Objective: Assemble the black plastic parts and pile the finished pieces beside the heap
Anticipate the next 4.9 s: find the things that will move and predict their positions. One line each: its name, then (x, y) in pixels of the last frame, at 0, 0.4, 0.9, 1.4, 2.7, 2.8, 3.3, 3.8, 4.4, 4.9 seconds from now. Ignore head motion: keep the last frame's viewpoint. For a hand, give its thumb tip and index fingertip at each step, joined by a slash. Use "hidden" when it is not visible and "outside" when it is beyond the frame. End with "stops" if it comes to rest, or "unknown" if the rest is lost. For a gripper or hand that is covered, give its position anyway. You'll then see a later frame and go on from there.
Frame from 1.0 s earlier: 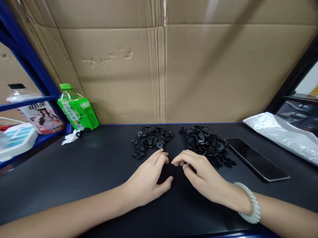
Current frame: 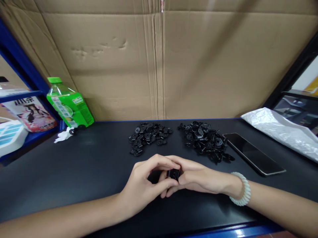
black plastic part: (174, 175) (174, 180) (183, 150) hidden hidden hidden hidden hidden hidden hidden
black plastic part: hidden hidden hidden hidden (172, 164) (172, 166) (174, 171) (175, 172) (176, 173) (173, 178)
left hand: (177, 181)/(177, 170) (173, 182)/(176, 178) (166, 165)/(169, 154) (164, 166)/(170, 153) (168, 169)/(172, 161) (170, 172)/(174, 162) (174, 175)/(176, 167) (175, 175)/(176, 168) (178, 178)/(169, 178) (173, 182)/(162, 187)
right hand: (178, 187)/(158, 167) (183, 191)/(161, 174) (190, 161)/(180, 145) (202, 137)/(197, 124) (175, 164)/(169, 156) (175, 168)/(166, 159) (177, 180)/(165, 168) (182, 185)/(168, 169) (182, 187)/(163, 170) (182, 192)/(165, 178)

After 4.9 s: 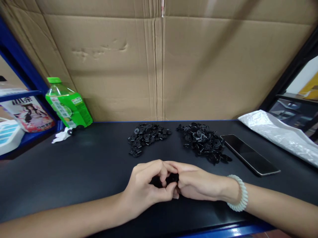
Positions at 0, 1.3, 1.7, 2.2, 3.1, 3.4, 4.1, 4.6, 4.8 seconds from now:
black plastic part: hidden hidden hidden (168, 167) (172, 175) (173, 177) (173, 180) (170, 165) (181, 155)
left hand: (172, 182)/(162, 187) (166, 178)/(174, 173) (167, 177)/(168, 158) (162, 172)/(174, 167) (175, 182)/(177, 171) (177, 185)/(175, 175) (174, 184)/(165, 193) (161, 161)/(160, 159) (165, 165)/(165, 159)
right hand: (181, 192)/(164, 178) (200, 133)/(196, 122) (179, 168)/(169, 164) (179, 164)/(172, 166) (178, 185)/(159, 165) (177, 190)/(158, 171) (179, 190)/(156, 167) (179, 181)/(163, 159) (188, 165)/(180, 155)

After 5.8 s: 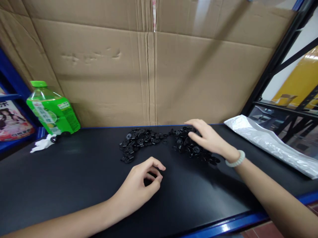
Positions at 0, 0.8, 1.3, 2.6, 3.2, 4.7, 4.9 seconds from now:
black plastic part: hidden hidden hidden (160, 165) (165, 171) (166, 158) (185, 135)
left hand: (158, 178)/(164, 172) (159, 180)/(166, 177) (160, 180)/(165, 180) (161, 169)/(159, 163) (165, 175)/(167, 169) (158, 160)/(155, 161) (159, 162)/(158, 162)
right hand: (195, 129)/(189, 123) (166, 151)/(168, 141) (163, 139)/(159, 137) (163, 178)/(165, 163) (170, 176)/(151, 161) (173, 168)/(162, 150) (186, 141)/(183, 133)

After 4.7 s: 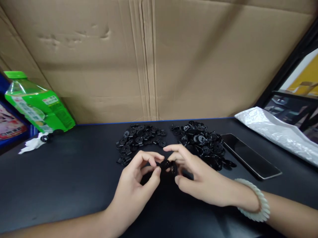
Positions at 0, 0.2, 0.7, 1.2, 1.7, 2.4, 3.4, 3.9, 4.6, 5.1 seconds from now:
black plastic part: (169, 165) (192, 135) hidden hidden hidden hidden hidden hidden hidden hidden
black plastic part: hidden hidden hidden (163, 171) (169, 178) (170, 186) (166, 180) (166, 176) hidden hidden
left hand: (158, 168)/(155, 169) (161, 169)/(158, 171) (161, 171)/(160, 172) (165, 180)/(166, 165) (168, 182)/(166, 179) (169, 190)/(170, 183) (157, 171)/(160, 178) (156, 170)/(159, 177) (160, 165)/(162, 151) (160, 167)/(164, 160)
right hand: (177, 179)/(164, 155) (194, 143)/(189, 132) (169, 170)/(157, 153) (183, 167)/(169, 168) (176, 171)/(168, 162) (177, 203)/(162, 185) (175, 200)/(159, 176) (167, 193)/(161, 168) (192, 139)/(190, 129) (171, 175)/(167, 154)

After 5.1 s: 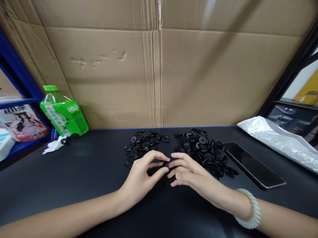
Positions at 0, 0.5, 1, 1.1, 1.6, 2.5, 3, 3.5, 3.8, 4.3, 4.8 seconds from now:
black plastic part: (165, 165) (175, 181) (174, 189) (174, 189) (180, 157) hidden hidden hidden hidden hidden hidden
black plastic part: hidden hidden hidden hidden hidden hidden hidden hidden (150, 156) (175, 182) (172, 186)
left hand: (165, 169)/(169, 162) (177, 188)/(177, 178) (173, 193)/(177, 187) (172, 191)/(177, 187) (165, 168)/(168, 163) (129, 170)/(124, 156) (147, 162)/(145, 157) (156, 164)/(148, 160) (157, 156)/(150, 157) (171, 188)/(176, 185) (172, 196)/(173, 181)
right hand: (175, 176)/(171, 158) (177, 195)/(160, 177) (180, 204)/(161, 181) (179, 204)/(162, 182) (185, 169)/(176, 155) (189, 185)/(175, 185) (186, 186)/(175, 188) (184, 190)/(174, 194) (184, 190)/(174, 195) (179, 184)/(170, 174) (172, 185)/(173, 181)

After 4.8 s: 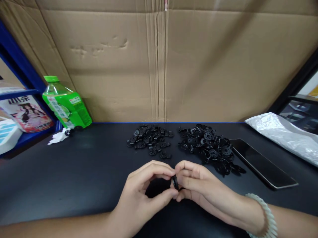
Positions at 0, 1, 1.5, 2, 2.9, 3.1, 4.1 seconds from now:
black plastic part: (175, 182) (178, 198) (188, 168) hidden hidden hidden hidden
black plastic part: hidden hidden hidden hidden (169, 176) (169, 178) (174, 181)
left hand: (175, 193)/(177, 178) (171, 197)/(176, 196) (163, 182)/(172, 192) (170, 192)/(177, 177) (167, 179)/(171, 172) (170, 177)/(169, 180) (179, 190)/(179, 179)
right hand: (176, 182)/(176, 178) (187, 217)/(160, 192) (195, 179)/(181, 165) (201, 147)/(193, 138) (178, 180)/(174, 176) (171, 184)/(170, 181) (179, 186)/(173, 166)

